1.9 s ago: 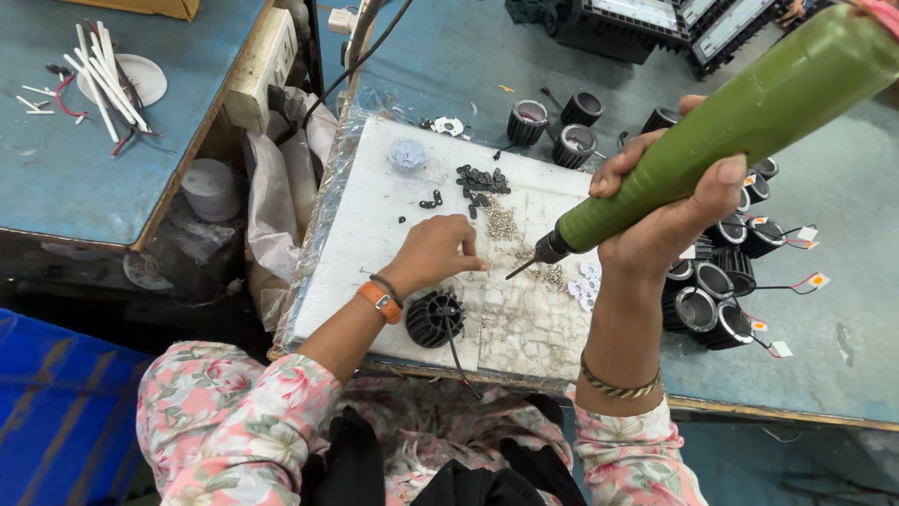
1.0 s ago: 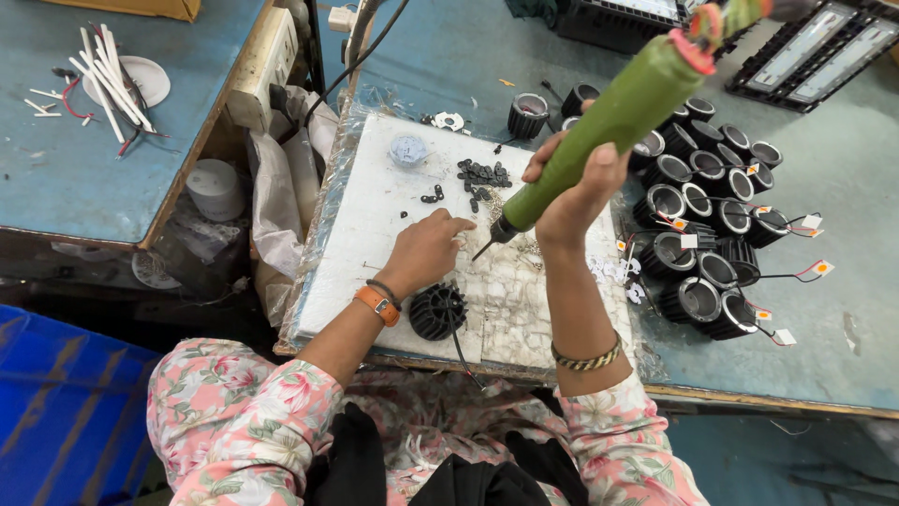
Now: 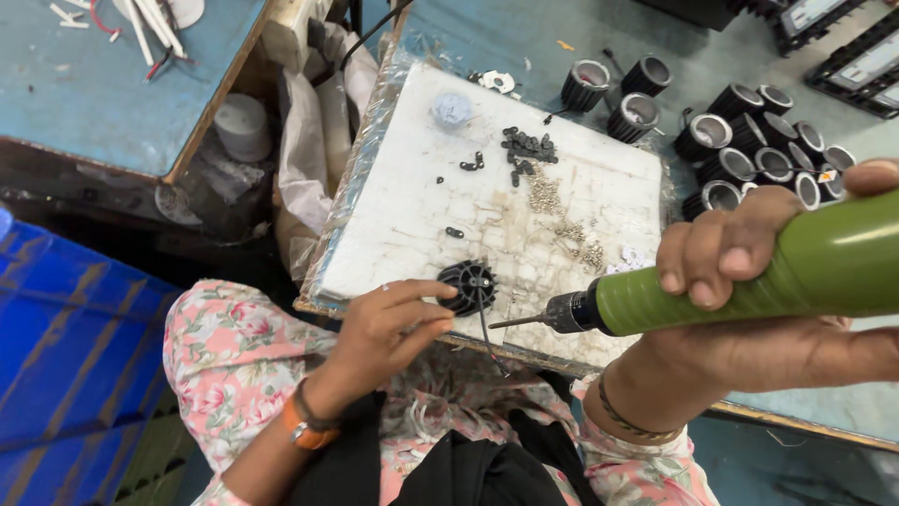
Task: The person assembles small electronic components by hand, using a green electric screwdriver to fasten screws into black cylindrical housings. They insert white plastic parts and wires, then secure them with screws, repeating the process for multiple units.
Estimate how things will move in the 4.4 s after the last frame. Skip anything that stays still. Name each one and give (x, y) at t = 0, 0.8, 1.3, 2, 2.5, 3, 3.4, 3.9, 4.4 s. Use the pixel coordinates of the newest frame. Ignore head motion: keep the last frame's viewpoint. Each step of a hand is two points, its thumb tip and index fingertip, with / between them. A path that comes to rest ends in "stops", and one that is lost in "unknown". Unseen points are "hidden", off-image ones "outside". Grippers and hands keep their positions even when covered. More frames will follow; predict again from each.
green electric screwdriver: (759, 277) (693, 269) (673, 244) (655, 187) (642, 189) (638, 197) (650, 212) (665, 230) (665, 252)
left hand: (448, 324)/(442, 316) (465, 330)/(452, 324) (469, 322)/(456, 297) (472, 322)/(458, 285) (472, 321)/(458, 285) (473, 318)/(454, 276) (471, 325)/(459, 282) (474, 326)/(453, 293) (473, 325)/(453, 289)
right hand: outside/(835, 203) (879, 325)/(775, 193) (821, 312)/(723, 182) (788, 233)/(673, 131) (767, 241)/(656, 126) (792, 244)/(637, 150) (813, 258)/(693, 136) (850, 287)/(703, 174) (849, 333)/(669, 263)

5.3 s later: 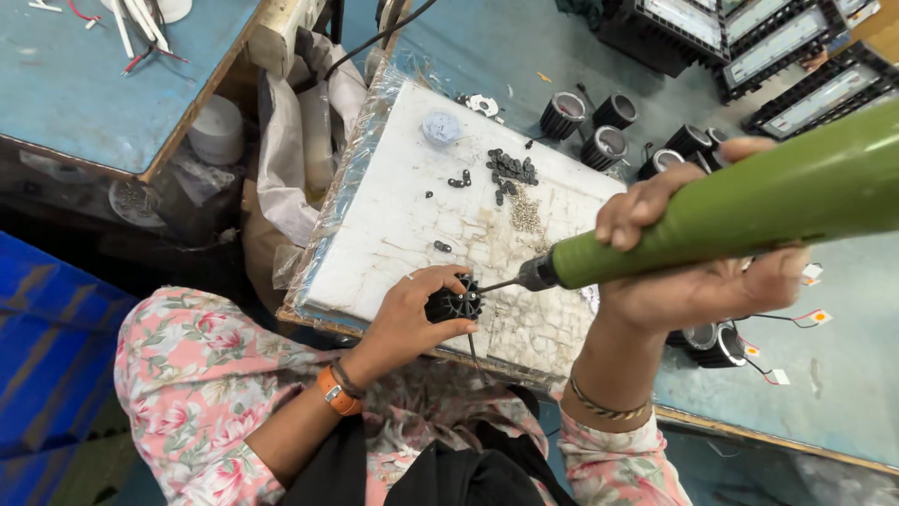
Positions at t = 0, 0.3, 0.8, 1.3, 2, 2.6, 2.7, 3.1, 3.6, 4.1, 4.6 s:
green electric screwdriver: (723, 211) (727, 222) (715, 214) (727, 226) (776, 186) (682, 179) (698, 183) (731, 197) (719, 215) (822, 249) (782, 279)
black finned cylindrical housing: (452, 301) (464, 296) (475, 287) (488, 285) (509, 327) (514, 329) (514, 329) (514, 329) (514, 329) (512, 303) (490, 304)
left hand: (473, 328)/(456, 292) (472, 328)/(467, 294) (474, 326)/(468, 293) (478, 323)/(478, 282) (476, 303)/(470, 306) (481, 299)/(477, 292) (477, 295)/(472, 289) (477, 309)/(480, 288) (430, 154)/(431, 156) (524, 334)/(518, 295) (508, 335)/(505, 328)
right hand: (805, 254)/(709, 170) (830, 268)/(720, 183) (802, 266)/(703, 178) (808, 274)/(700, 189) (812, 219)/(729, 152) (699, 202)/(657, 152) (714, 211)/(669, 155) (755, 230)/(699, 164) (753, 249)/(688, 176) (892, 311)/(778, 225) outside/(837, 237)

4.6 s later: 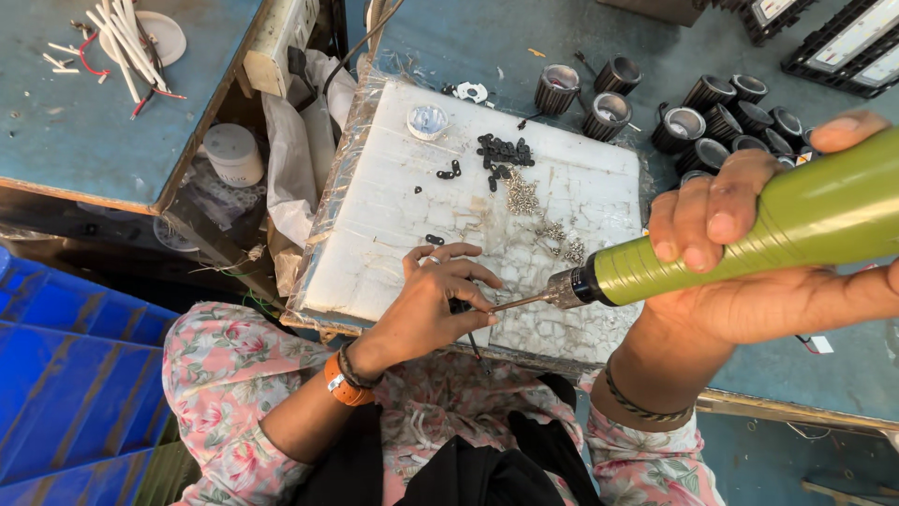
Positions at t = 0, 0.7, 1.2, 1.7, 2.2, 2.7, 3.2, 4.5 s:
green electric screwdriver: (759, 232) (741, 223) (696, 185) (654, 151) (592, 167) (581, 152) (618, 181) (749, 111)
black finned cylindrical housing: (458, 298) (455, 297) (456, 293) (453, 288) (446, 277) (437, 277) (434, 288) (450, 274)
left hand: (490, 328)/(486, 321) (491, 320)/(490, 311) (487, 326)/(475, 282) (481, 319)/(467, 278) (469, 300)/(461, 264) (459, 306)/(458, 262) (445, 317)/(451, 260) (466, 291)/(459, 245)
right hand: outside/(812, 175) outside/(795, 164) (826, 233)/(696, 146) (755, 199)/(640, 126) (759, 240)/(610, 151) (712, 201)/(591, 143) (735, 238)/(613, 150) (849, 132)/(740, 77)

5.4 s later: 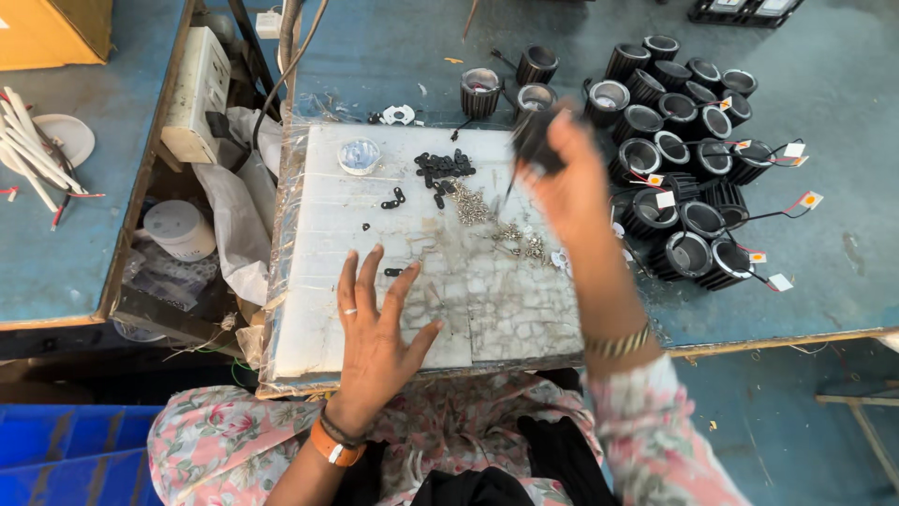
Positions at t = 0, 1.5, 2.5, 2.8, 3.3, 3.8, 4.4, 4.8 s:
black finned cylindrical housing: (539, 141) (572, 101) stops
black finned housing with wired LED chip: (683, 257) (714, 246) (472, 325) stops
left hand: (437, 325)/(414, 269) (419, 315)/(402, 333) (499, 373)/(459, 292) (502, 371)/(457, 290) (497, 369)/(453, 289) (489, 367)/(448, 290) (496, 371)/(450, 290) (497, 369)/(452, 290)
right hand: (564, 121)/(557, 115) (735, 215)/(740, 220) (488, 303)/(497, 291) (478, 317)/(486, 301) (474, 336)/(479, 308) (492, 336)/(522, 269) (507, 309)/(502, 277) (500, 310)/(502, 278)

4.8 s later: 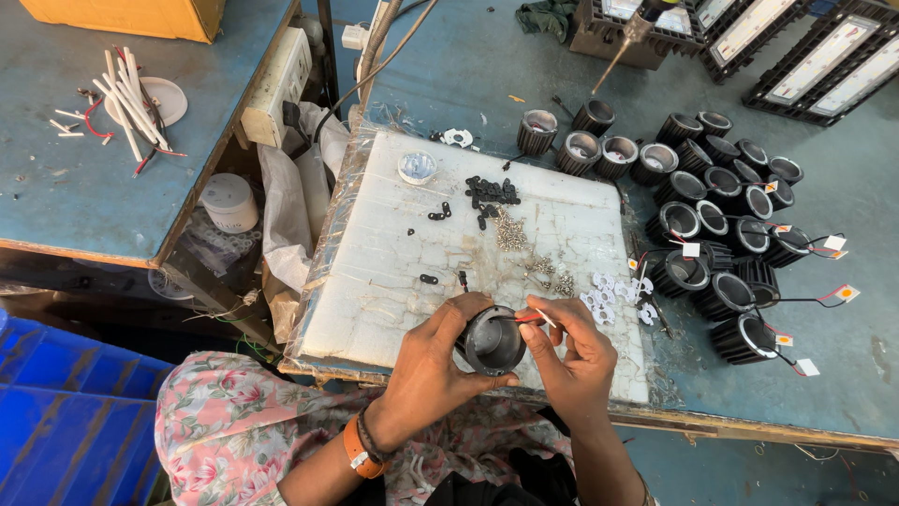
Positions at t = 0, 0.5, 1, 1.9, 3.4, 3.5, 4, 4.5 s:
black finned housing with wired LED chip: (492, 342) (489, 339) (490, 339) (481, 346) (468, 341) (468, 343) (469, 343) (469, 336)
left hand: (513, 385)/(485, 301) (508, 380)/(481, 297) (504, 375)/(484, 298) (487, 380)/(476, 311) (478, 339)/(471, 325) (477, 344)/(469, 330) (463, 342)/(459, 335) (459, 338)/(460, 330)
right hand: (524, 330)/(531, 300) (522, 335)/(541, 303) (507, 340)/(540, 311) (483, 338)/(489, 308) (487, 340)/(501, 305) (487, 342)/(502, 308) (482, 341)/(483, 310) (544, 291)/(549, 275)

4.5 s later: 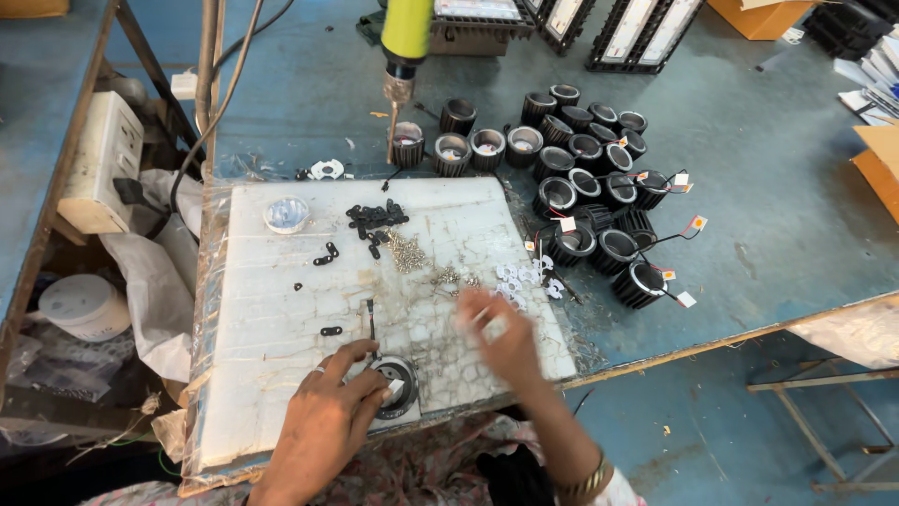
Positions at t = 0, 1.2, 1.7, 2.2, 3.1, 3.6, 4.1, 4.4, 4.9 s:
black finned housing with wired LED chip: (392, 388) (409, 387) (411, 392) (408, 397) (412, 397) (414, 401) (409, 402) (402, 411) (382, 400)
white plastic LED holder: hidden (395, 361) (400, 379) (398, 380) (397, 367) (403, 379) (412, 374) (410, 383) (403, 388)
left hand: (382, 394)/(381, 384) (389, 384)/(379, 376) (390, 388)/(380, 379) (390, 384)/(391, 379) (386, 380)/(381, 385) (392, 405)/(386, 375) (398, 410)/(398, 385) (395, 409)/(397, 394) (385, 398)/(392, 392)
right hand: (459, 313)/(460, 293) (399, 356)/(401, 348) (403, 363)/(396, 362) (402, 367)/(393, 361) (402, 369)/(398, 363) (407, 374)/(402, 365) (420, 369)/(416, 359) (418, 382)/(414, 372) (406, 384)/(400, 376)

